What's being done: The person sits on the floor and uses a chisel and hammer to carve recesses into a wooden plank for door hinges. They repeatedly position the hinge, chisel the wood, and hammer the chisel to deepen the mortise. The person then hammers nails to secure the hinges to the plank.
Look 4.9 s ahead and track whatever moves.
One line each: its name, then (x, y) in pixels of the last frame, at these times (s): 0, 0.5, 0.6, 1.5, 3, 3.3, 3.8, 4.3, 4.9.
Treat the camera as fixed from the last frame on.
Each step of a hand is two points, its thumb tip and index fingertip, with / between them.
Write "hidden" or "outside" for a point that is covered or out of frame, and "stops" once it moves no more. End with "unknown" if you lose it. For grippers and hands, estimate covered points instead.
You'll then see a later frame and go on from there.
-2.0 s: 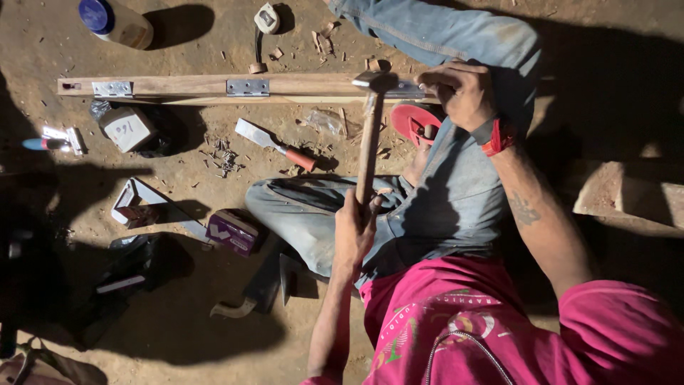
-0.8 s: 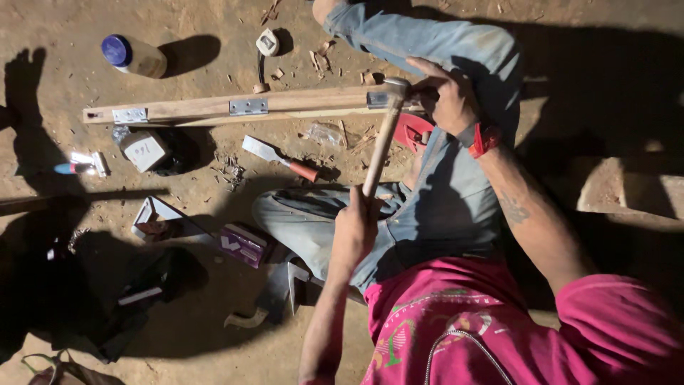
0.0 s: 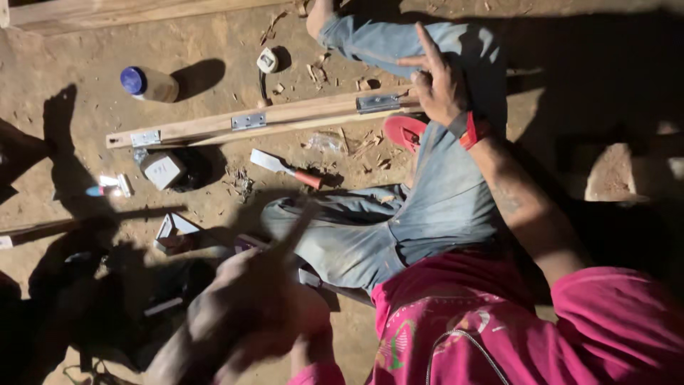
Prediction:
wooden-handled hammer: (267, 276) (261, 273) (287, 284) (293, 218) (275, 309) (347, 286) (346, 262) stops
narrow wooden door panel with hinges and pale blue inset: (273, 121) (273, 121) (273, 121) (273, 121) (267, 118) (277, 112) (286, 105) (301, 92) (301, 98)
left hand: (311, 250)/(296, 245) (304, 254)/(291, 248) (335, 232)/(322, 227) (349, 191)/(343, 186) (290, 296)/(289, 298) (341, 265)/(347, 266) (308, 220)/(301, 216) (333, 146)/(324, 138) (364, 167)/(351, 152)
right hand: (420, 75)/(427, 23) (420, 72)/(424, 19) (420, 70)/(425, 18) (420, 63)/(434, 14) (381, 96)/(369, 70) (375, 98)/(377, 74) (373, 99)/(380, 64) (369, 78)/(387, 45) (365, 81)/(377, 47)

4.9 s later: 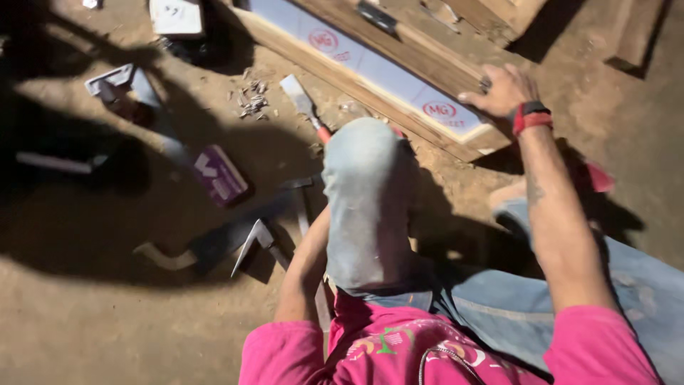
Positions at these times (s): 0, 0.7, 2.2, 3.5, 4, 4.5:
narrow wooden door panel with hinges and pale blue inset: (369, 66) (383, 65) (359, 54) (337, 96) outside outside
left hand: (387, 166)/(379, 146) (376, 204)/(365, 177) (382, 61)/(385, 57) (243, 87)/(246, 67) outside outside
right hand: (452, 97)/(478, 78) (451, 87)/(481, 73) (547, 121)/(526, 112) (479, 69)/(484, 25) unknown

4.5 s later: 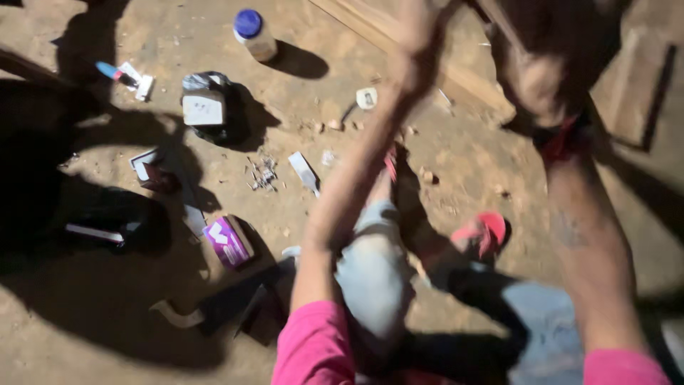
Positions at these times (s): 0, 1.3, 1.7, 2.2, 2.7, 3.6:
wooden-handled hammer: (307, 303) (307, 303) (307, 303) (307, 303) (310, 291) (355, 218)
narrow wooden door panel with hinges and pale blue inset: (524, 27) (366, 39) (378, 40) (400, 61) (362, 65) (376, 60)
left hand: outside (328, 50)/(334, 47) (351, 52)/(351, 62) (315, 210)/(296, 213) (304, 242)/(289, 254) (389, 205)/(368, 212)
right hand: (512, 42)/(524, 12) (475, 51)/(479, 58) (481, 59)/(478, 65) (478, 61)/(482, 70) (468, 55)/(472, 67) (460, 51)/(469, 67)

